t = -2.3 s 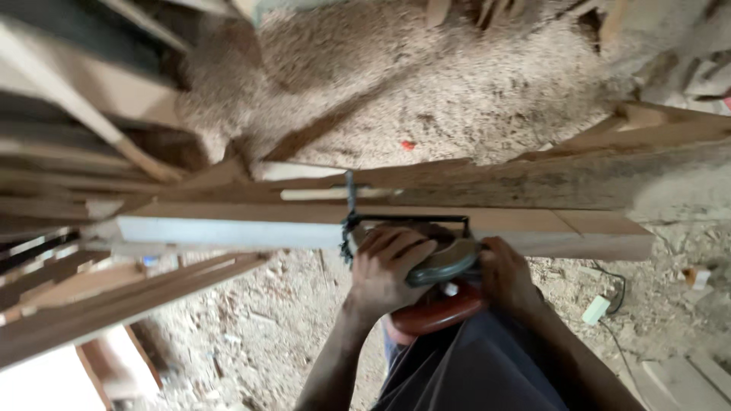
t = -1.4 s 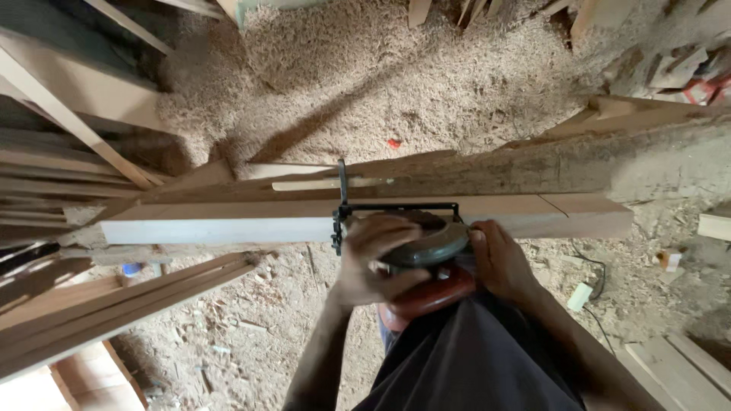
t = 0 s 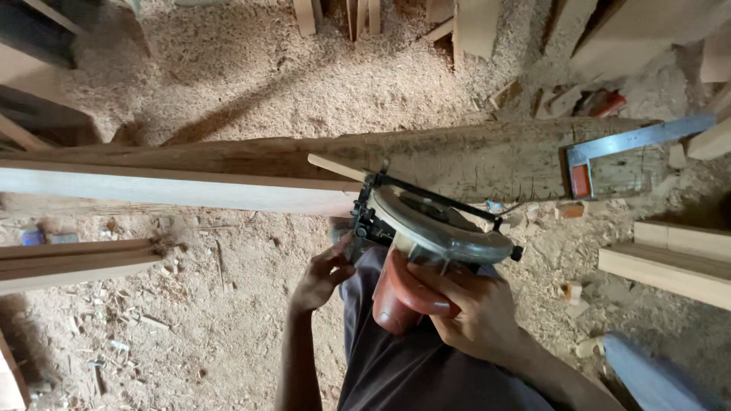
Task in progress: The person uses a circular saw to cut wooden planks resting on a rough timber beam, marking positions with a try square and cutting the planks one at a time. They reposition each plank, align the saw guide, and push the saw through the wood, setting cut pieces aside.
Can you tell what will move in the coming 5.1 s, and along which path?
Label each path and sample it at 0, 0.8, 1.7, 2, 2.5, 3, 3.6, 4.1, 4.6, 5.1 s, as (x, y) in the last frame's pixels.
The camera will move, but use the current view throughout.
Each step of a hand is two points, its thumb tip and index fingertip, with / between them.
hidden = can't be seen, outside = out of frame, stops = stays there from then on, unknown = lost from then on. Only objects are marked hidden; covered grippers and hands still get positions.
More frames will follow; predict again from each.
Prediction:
circular saw with red handle: (427, 249) (435, 245) (435, 250) (436, 249) (438, 246) (452, 246) (481, 239) (483, 241) (479, 243) (458, 246)
left hand: (354, 268)/(352, 235) (377, 250)/(380, 241) (376, 256)/(379, 253) (377, 257)/(381, 256) (377, 256)/(382, 252) (388, 248)/(387, 245) (428, 239)/(407, 227) (418, 236)/(412, 229) (413, 234)/(400, 238) (389, 236)/(367, 227)
right hand: (427, 300)/(416, 269) (453, 295)/(423, 264) (452, 298)/(424, 266) (452, 296)/(424, 264) (456, 291)/(428, 263) (469, 298)/(444, 264) (483, 306)/(464, 271) (485, 313)/(467, 276) (484, 314)/(468, 277) (473, 304)/(452, 268)

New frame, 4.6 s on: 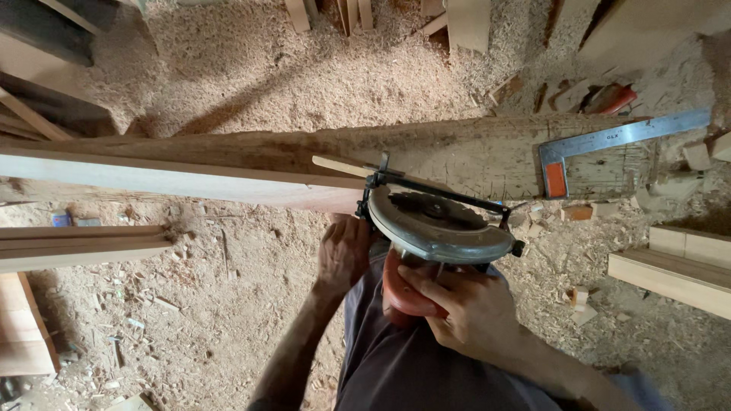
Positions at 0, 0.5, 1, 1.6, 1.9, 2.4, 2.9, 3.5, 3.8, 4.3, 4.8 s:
circular saw with red handle: (432, 240) (416, 241) (403, 241) (397, 245) (396, 244) (394, 239) (383, 233) (436, 239) (453, 240) stops
left hand: (376, 228)/(364, 232) (355, 230)/(338, 220) (344, 233)/(335, 220) (339, 235)/(334, 223) (338, 235)/(335, 222) (336, 234)/(332, 223) (329, 232)/(329, 222) (383, 233)/(363, 226) (402, 228)/(388, 222) (400, 223)/(384, 230) (379, 230)/(385, 235)
right hand: (422, 309)/(404, 272) (414, 299)/(392, 262) (416, 298)/(397, 269) (407, 303)/(389, 271) (404, 304)/(387, 270) (397, 297)/(383, 267) (385, 288)/(372, 262) (430, 295)/(407, 260) (438, 291)/(423, 257) (443, 301)/(426, 263) (447, 304)/(428, 259)

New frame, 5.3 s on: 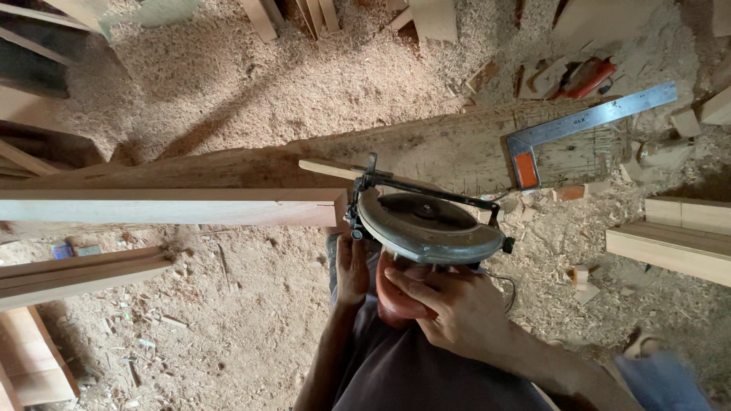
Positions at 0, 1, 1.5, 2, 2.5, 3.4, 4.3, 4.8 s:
circular saw with red handle: (423, 242) (426, 238) (424, 239) (427, 240) (423, 246) (380, 242) (365, 249) (357, 248)
left hand: (356, 235)/(363, 239) (359, 229)/(364, 223) (358, 230)/(366, 222) (366, 233)/(359, 239) (365, 238)/(355, 238) (324, 239)/(310, 225) (308, 244)/(306, 234) (302, 243)/(304, 236)
right hand: (413, 312)/(390, 272) (418, 312)/(391, 271) (419, 313)/(390, 274) (413, 312)/(391, 273) (417, 322)/(389, 283) (383, 303)/(368, 279) (372, 308)/(354, 281) (365, 308)/(351, 280)

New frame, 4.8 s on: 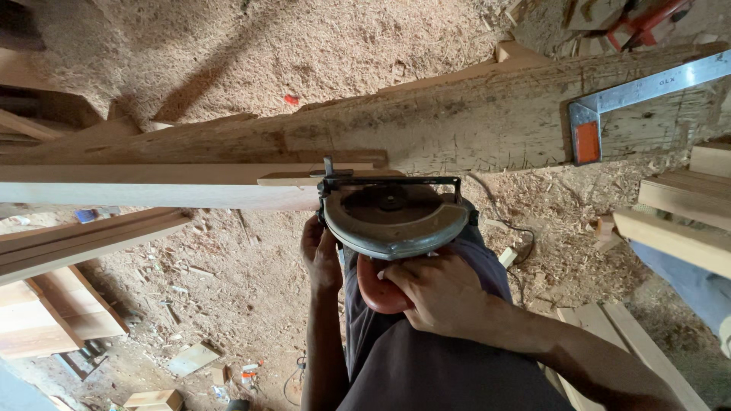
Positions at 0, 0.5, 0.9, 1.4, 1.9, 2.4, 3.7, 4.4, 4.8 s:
circular saw with red handle: (391, 233) (382, 232) (374, 230) (363, 229) (352, 228) (344, 227) (305, 225) (278, 223) (263, 224)
left hand: (329, 223)/(330, 215) (322, 224)/(320, 213) (316, 222)/(315, 212) (306, 222)/(303, 210) (297, 222)/(296, 211) (291, 222)/(260, 209) (257, 219)/(248, 206) (231, 217)/(220, 202) (218, 215)/(214, 203)
right hand: (405, 303)/(388, 274) (391, 300)/(376, 274) (378, 296)/(370, 273) (364, 295)/(355, 271) (352, 293)/(344, 270) (343, 292)/(332, 268) (299, 287)/(291, 268) (271, 285)/(264, 263) (260, 285)/(252, 265)

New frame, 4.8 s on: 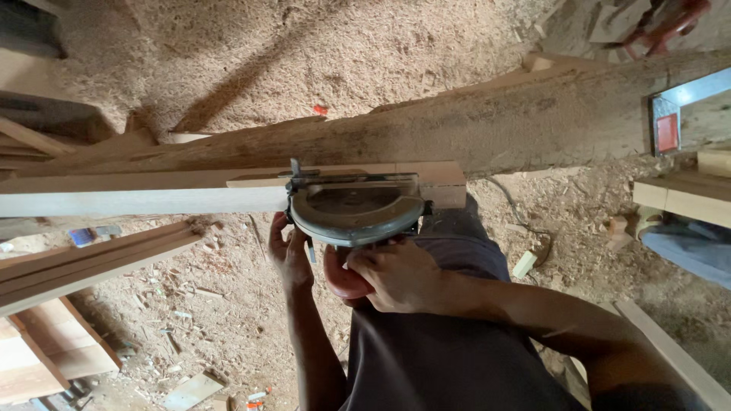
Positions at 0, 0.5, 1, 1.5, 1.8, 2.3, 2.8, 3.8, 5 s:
circular saw with red handle: (354, 225) (336, 225) (318, 226) (303, 227) (303, 226) (294, 227) (276, 227) (254, 221) (626, 106)
left hand: (300, 219)/(292, 207) (284, 221)/(258, 207) (272, 222)/(263, 207) (254, 221)/(235, 208) (248, 223)/(223, 210) (239, 222)/(227, 208) (223, 221)/(216, 208) (205, 212)/(205, 206) (610, 109)/(653, 71)
right hand: (365, 287)/(355, 267) (336, 297)/(337, 271) (314, 301)/(317, 271) (301, 297)/(300, 272) (298, 290)/(291, 268) (284, 286)/(279, 269) (266, 287)/(259, 269) (240, 293)/(221, 254) (623, 157)/(604, 142)

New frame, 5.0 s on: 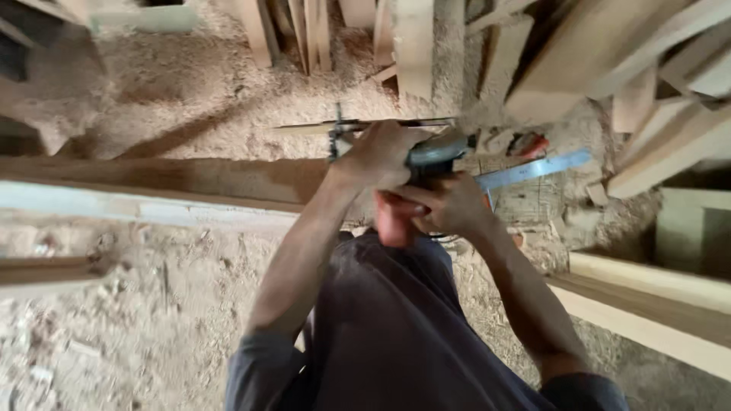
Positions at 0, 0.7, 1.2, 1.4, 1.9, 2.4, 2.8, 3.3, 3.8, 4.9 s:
steel try square with orange handle: (528, 171) (528, 171) (524, 170) (520, 169) (412, 178) (266, 190) (145, 277) (174, 263) (172, 265) (168, 266)
left hand: (403, 168)/(426, 147) (435, 163)/(446, 146) (370, 185)/(350, 158) (325, 214)/(293, 190) (104, 179)/(65, 182) (231, 237)/(242, 230) (135, 257)/(163, 259) (171, 227)/(180, 252) (169, 228)/(171, 253) (164, 228)/(173, 255)
right hand: (412, 203)/(389, 185) (455, 198)/(450, 175) (474, 200)/(494, 197) (481, 191)/(499, 188) unknown

